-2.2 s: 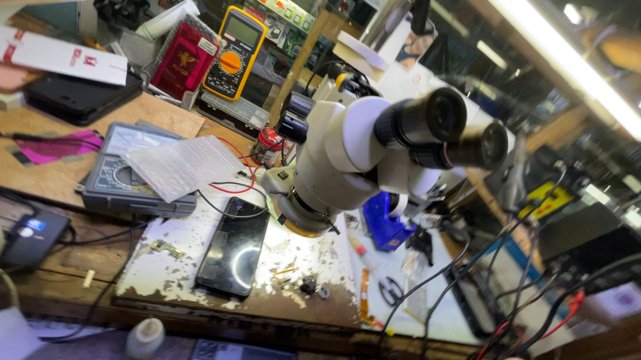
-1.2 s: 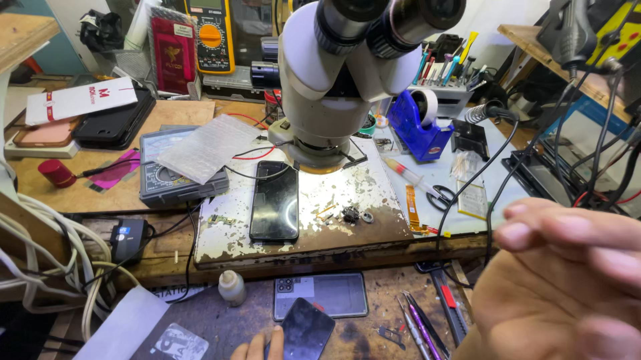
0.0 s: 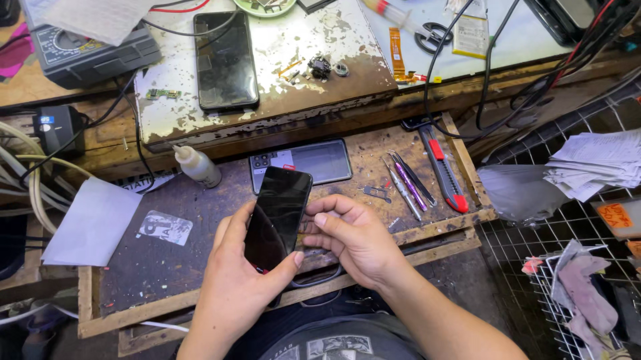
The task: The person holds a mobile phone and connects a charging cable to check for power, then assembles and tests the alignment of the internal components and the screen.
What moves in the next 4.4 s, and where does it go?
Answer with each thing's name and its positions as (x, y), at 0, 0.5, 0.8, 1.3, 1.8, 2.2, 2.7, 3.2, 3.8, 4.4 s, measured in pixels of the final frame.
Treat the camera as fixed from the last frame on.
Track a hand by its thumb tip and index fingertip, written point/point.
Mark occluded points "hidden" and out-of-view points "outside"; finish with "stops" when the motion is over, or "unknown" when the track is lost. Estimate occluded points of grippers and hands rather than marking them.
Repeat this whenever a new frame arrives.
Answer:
black smartphone with exposed back: (276, 220) (291, 240) (295, 255) (291, 263) (288, 267) stops
left hand: (299, 256)/(255, 198) (317, 277)/(268, 225) (320, 292)/(269, 242) (321, 302)/(267, 256) (318, 307)/(263, 262) (319, 307)/(262, 264) (319, 306)/(261, 268) stops
right hand: (321, 217)/(313, 210) (327, 243)/(324, 234) (326, 255)/(325, 247) (323, 261)/(321, 255) (320, 263)/(314, 258) stops

